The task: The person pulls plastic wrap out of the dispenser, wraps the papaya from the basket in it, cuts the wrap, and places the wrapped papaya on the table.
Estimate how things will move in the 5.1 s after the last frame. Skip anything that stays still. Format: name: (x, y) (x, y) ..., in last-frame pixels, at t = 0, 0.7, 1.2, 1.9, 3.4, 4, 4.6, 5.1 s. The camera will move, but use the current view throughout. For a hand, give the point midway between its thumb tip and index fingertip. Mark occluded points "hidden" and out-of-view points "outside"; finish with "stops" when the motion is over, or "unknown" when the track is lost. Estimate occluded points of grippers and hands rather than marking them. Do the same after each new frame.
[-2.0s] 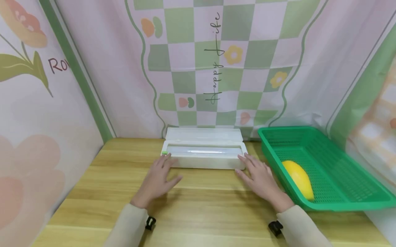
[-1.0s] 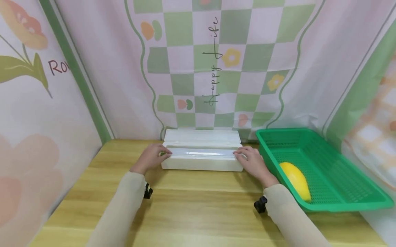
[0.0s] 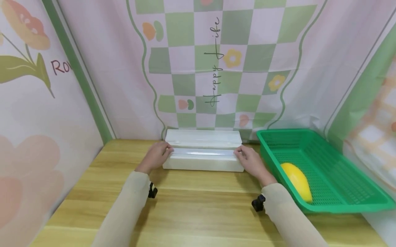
clear plastic wrap sheet: (204, 152) (204, 148) (205, 146) (206, 141) (208, 133) (208, 130) (208, 127) (208, 123)
left hand: (181, 150) (181, 144) (180, 138) (179, 131) (176, 114) (174, 108) (172, 102) (170, 97)
right hand: (243, 153) (247, 146) (249, 141) (252, 134) (261, 117) (264, 111) (268, 104) (270, 98)

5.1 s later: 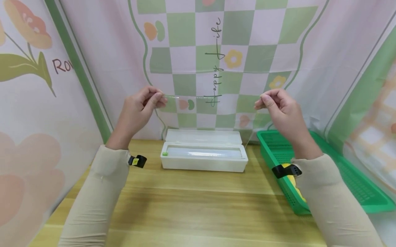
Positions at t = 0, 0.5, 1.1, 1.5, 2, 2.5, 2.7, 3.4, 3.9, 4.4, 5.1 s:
clear plastic wrap sheet: (209, 123) (208, 121) (210, 122) (211, 128) (211, 136) (212, 150) (212, 161) (210, 185) (209, 198) (206, 205) (205, 205)
left hand: (171, 97) (170, 93) (168, 95) (168, 106) (169, 120) (171, 139) (172, 156) (178, 207) (174, 231) (170, 240) (180, 218)
right hand: (271, 99) (273, 94) (278, 100) (282, 111) (282, 127) (278, 145) (277, 155) (271, 201) (266, 233) (257, 236) (254, 235)

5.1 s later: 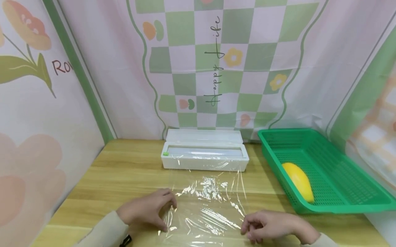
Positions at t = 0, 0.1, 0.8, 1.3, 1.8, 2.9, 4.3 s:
yellow papaya: (299, 181) (299, 181) (299, 181) (299, 181) (299, 181) (302, 175) (229, 178)
right hand: (255, 235) (255, 236) (270, 193) (298, 157) unknown

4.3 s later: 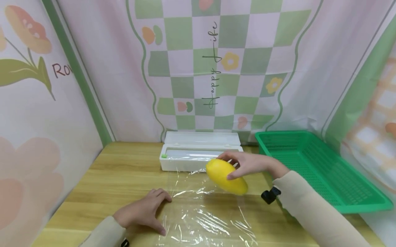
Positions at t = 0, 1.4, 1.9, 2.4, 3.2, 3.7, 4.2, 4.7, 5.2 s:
yellow papaya: (226, 177) (205, 205) stops
left hand: (178, 216) (177, 216) (178, 216) (178, 217) (175, 228) (173, 237) (169, 242) (169, 240) (169, 233)
right hand: (230, 169) (206, 197) (208, 197) (213, 192) (245, 216) (254, 246) outside outside (260, 239)

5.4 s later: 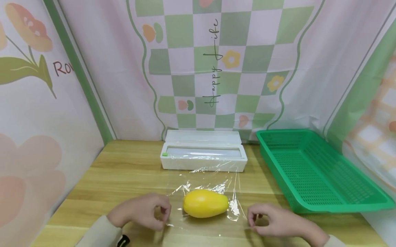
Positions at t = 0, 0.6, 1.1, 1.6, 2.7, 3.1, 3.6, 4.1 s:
yellow papaya: (205, 204) (205, 200) (205, 192) (203, 186) stops
clear plastic wrap sheet: (205, 199) (205, 192) (205, 187) (204, 183) stops
left hand: (171, 223) (175, 201) (180, 187) (187, 179) (204, 185) stops
right hand: (261, 228) (258, 202) (252, 190) (248, 186) (230, 180) (220, 186) (221, 182) (221, 188)

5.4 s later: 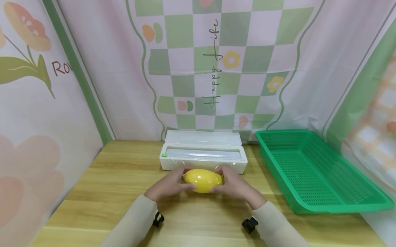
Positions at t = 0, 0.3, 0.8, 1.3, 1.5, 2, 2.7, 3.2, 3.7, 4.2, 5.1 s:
left hand: (204, 178) (205, 176) (205, 173) (204, 171) (202, 169) (195, 165) (176, 148) stops
right hand: (221, 183) (222, 179) (221, 175) (223, 171) (224, 169) (224, 170) (223, 171) (223, 171) (221, 176) (219, 175) (198, 153)

